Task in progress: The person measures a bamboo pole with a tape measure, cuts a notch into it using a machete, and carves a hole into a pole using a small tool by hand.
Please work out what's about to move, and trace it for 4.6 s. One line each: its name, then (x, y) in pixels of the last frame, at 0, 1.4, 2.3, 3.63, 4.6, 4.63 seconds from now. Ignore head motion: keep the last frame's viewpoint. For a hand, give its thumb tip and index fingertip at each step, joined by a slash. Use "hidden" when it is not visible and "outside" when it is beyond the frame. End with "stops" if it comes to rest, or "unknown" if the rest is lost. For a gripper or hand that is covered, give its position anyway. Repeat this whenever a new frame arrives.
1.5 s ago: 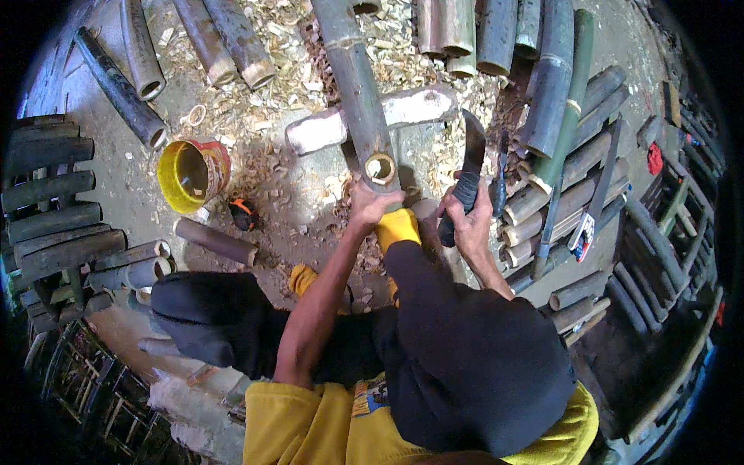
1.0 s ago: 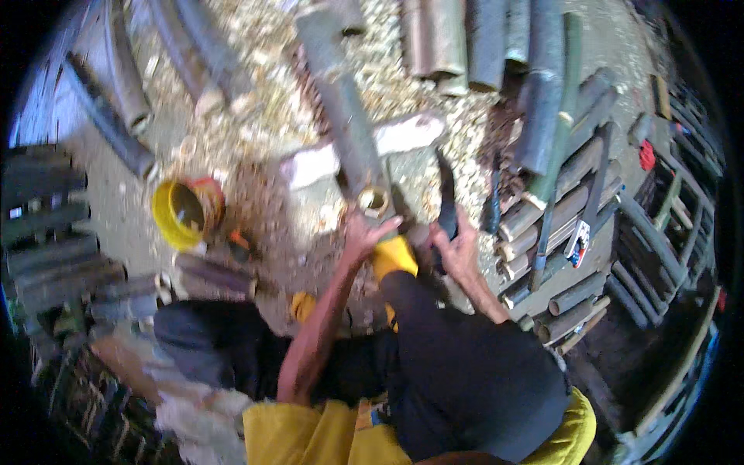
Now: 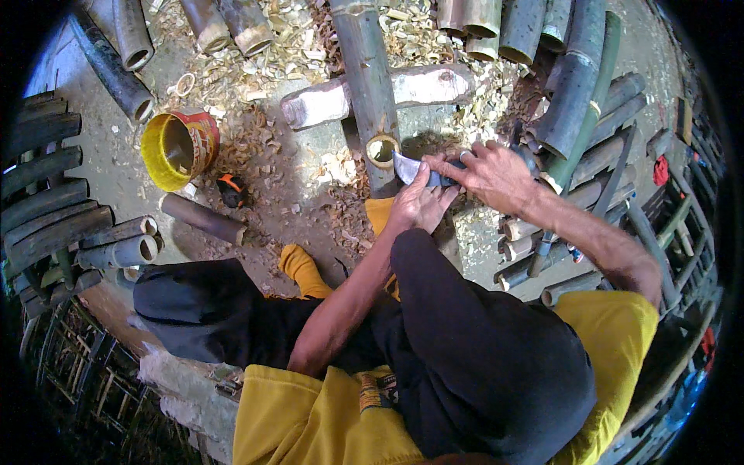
curved machete with black wrapped handle: (448, 173) (439, 114) (436, 105) (313, 137) (315, 168) (311, 175)
left hand: (421, 162)/(436, 154) (395, 146)/(414, 134) (392, 151)/(409, 133) (277, 132)/(285, 121) (274, 178)/(281, 158) (277, 190)/(284, 168)
right hand: (464, 176)/(427, 157) (429, 144)/(417, 138) (407, 141)/(396, 137) (323, 160)/(316, 125) (320, 188)/(306, 147) (323, 194)/(306, 159)

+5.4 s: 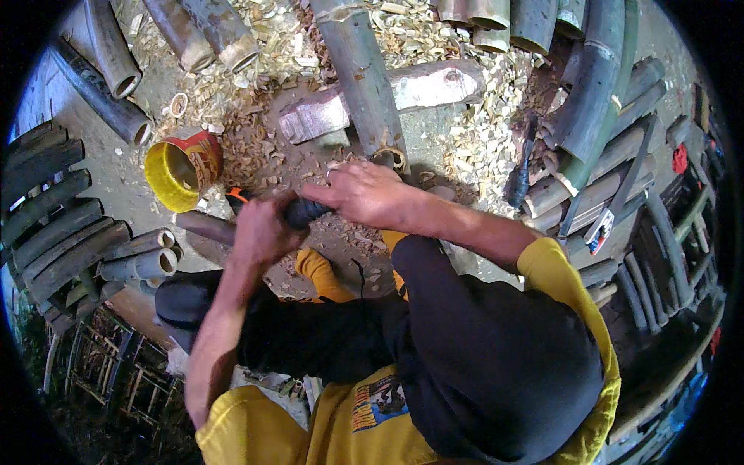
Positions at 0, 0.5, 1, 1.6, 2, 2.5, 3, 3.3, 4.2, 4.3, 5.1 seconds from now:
curved machete with black wrapped handle: (320, 203) (345, 223) (317, 185) (347, 222) (316, 176) (326, 215) (428, 213) (444, 180) (441, 191) (426, 203) (434, 104)
left hand: (299, 230)/(296, 202) (338, 248)/(327, 226) (283, 193)/(286, 177) (348, 248)/(339, 226) (283, 187)/(285, 165) (313, 238)/(314, 212) (424, 196)/(421, 194) (432, 161)/(442, 167) (426, 179)/(437, 182) (416, 183)/(424, 194) (394, 148)/(430, 139)
right hand: (340, 204)/(311, 191) (345, 217)/(330, 213) (335, 200)/(314, 168) (358, 219)/(339, 219) (340, 182)/(312, 156) (357, 213)/(332, 180) (428, 232)/(431, 192) (457, 203)/(442, 161) (452, 210)/(427, 181) (429, 222)/(418, 189) (435, 138)/(426, 124)

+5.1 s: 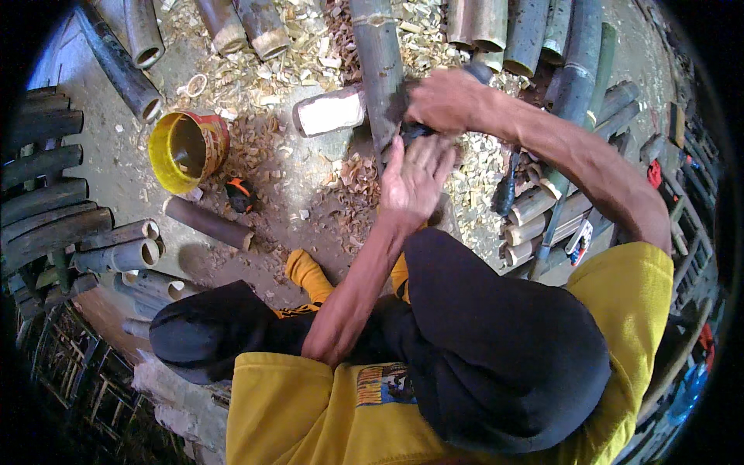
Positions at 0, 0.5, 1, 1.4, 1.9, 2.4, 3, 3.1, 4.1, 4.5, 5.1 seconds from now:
curved machete with black wrapped handle: (439, 110) (425, 188) (337, 188) (372, 131) (350, 144) (362, 113) (391, 219) (377, 230) (333, 192) (488, 146) (476, 166)
short brown bamboo tube: (208, 223) (208, 223) (208, 223) (208, 223) (208, 223) (208, 223) (208, 223) (208, 223) (208, 223) (198, 225) (263, 209)
left hand: (403, 145)/(433, 142) (410, 237)/(396, 211) (320, 216)/(315, 190) (325, 158)/(326, 144) (302, 195)/(301, 168) (300, 136)/(305, 125) (392, 257)/(377, 239) (371, 251)/(357, 232) (366, 235)/(351, 201) (232, 215)/(212, 232) (292, 236)/(293, 177)
right hand: (438, 141)/(431, 130) (419, 222)/(407, 197) (345, 198)/(321, 183) (355, 177)/(344, 151) (348, 185)/(324, 163) (337, 160)/(337, 127) (389, 233)/(374, 239) (371, 230)/(353, 233) (389, 204)/(399, 129) (477, 146)/(498, 132) (359, 223)/(353, 181)

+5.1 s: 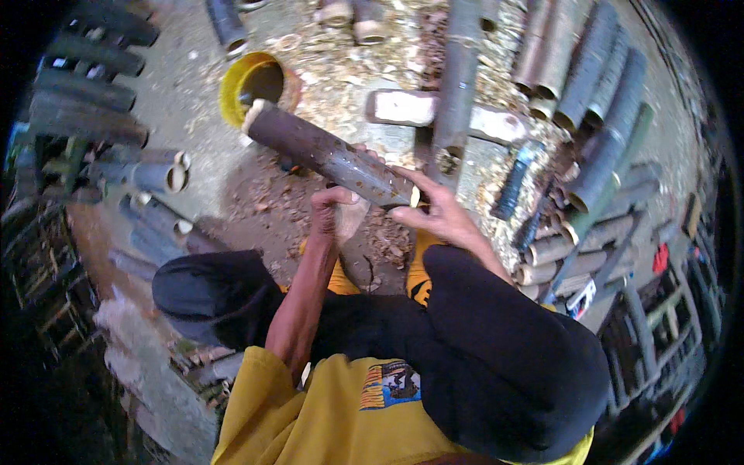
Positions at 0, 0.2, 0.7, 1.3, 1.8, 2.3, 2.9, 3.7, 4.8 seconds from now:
curved machete with black wrapped handle: (516, 180) (516, 180) (516, 180) (516, 176) (515, 174) (532, 198) (475, 190) (511, 151) (500, 180)
short brown bamboo tube: (331, 155) (384, 138) (492, 202) (473, 180) (501, 192) (393, 184) (349, 178) stops
left hand: (346, 191)/(362, 143) (362, 125)/(364, 94) (524, 229)/(531, 203) (520, 226)/(522, 179) (483, 236)/(477, 138) (436, 203)/(411, 159) (475, 183)/(472, 198) (461, 162)/(482, 155) (478, 168)/(486, 173)
right hand: (406, 206)/(410, 169) (420, 208)/(436, 167) (463, 193)/(472, 167) (490, 159)/(484, 116) (494, 193)/(525, 179) (517, 206)/(529, 194) (483, 217)/(485, 183) (491, 178)/(482, 159) (492, 192)/(493, 169)

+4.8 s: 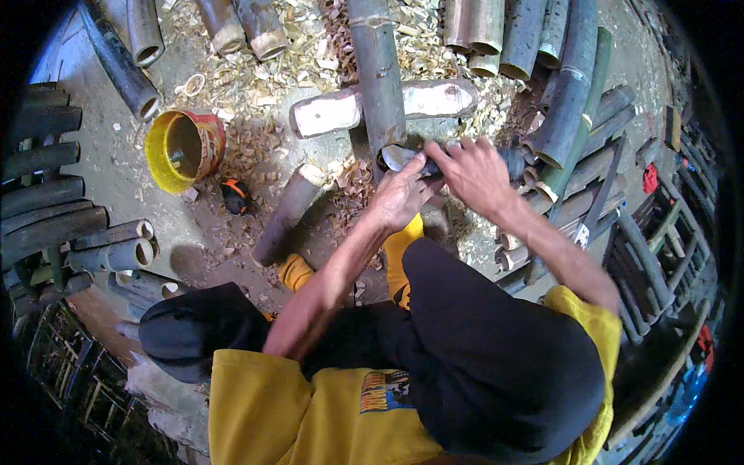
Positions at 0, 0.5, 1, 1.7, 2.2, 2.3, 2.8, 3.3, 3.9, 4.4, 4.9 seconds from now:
curved machete with black wrapped handle: (448, 162) (434, 166) (371, 218) (329, 154) (359, 120) (335, 141) (382, 236) (335, 160) (363, 183) (504, 148) (504, 148)
short brown bamboo tube: (288, 214) (288, 214) (288, 214) (288, 214) (288, 214) (288, 214) (288, 214) (288, 214) (288, 214) (294, 211) (333, 132)
left hand: (420, 156)/(433, 155) (424, 171)/(434, 166) (365, 261)/(355, 238) (295, 173)/(296, 153) (325, 108)/(332, 100) (300, 148)/(309, 135) (386, 265)/(374, 243) (302, 173)/(309, 145) (367, 235)/(354, 205) (307, 211)/(281, 178) (315, 79)/(332, 77)
right hand: (443, 176)/(437, 152) (438, 172)/(432, 167) (378, 233)/(360, 221) (343, 177)/(324, 141) (364, 145)/(365, 114) (347, 164)/(340, 137) (390, 231)/(379, 229) (348, 173)/(333, 148) (391, 215)/(411, 149) (462, 157)/(485, 134) (394, 229)/(360, 176)

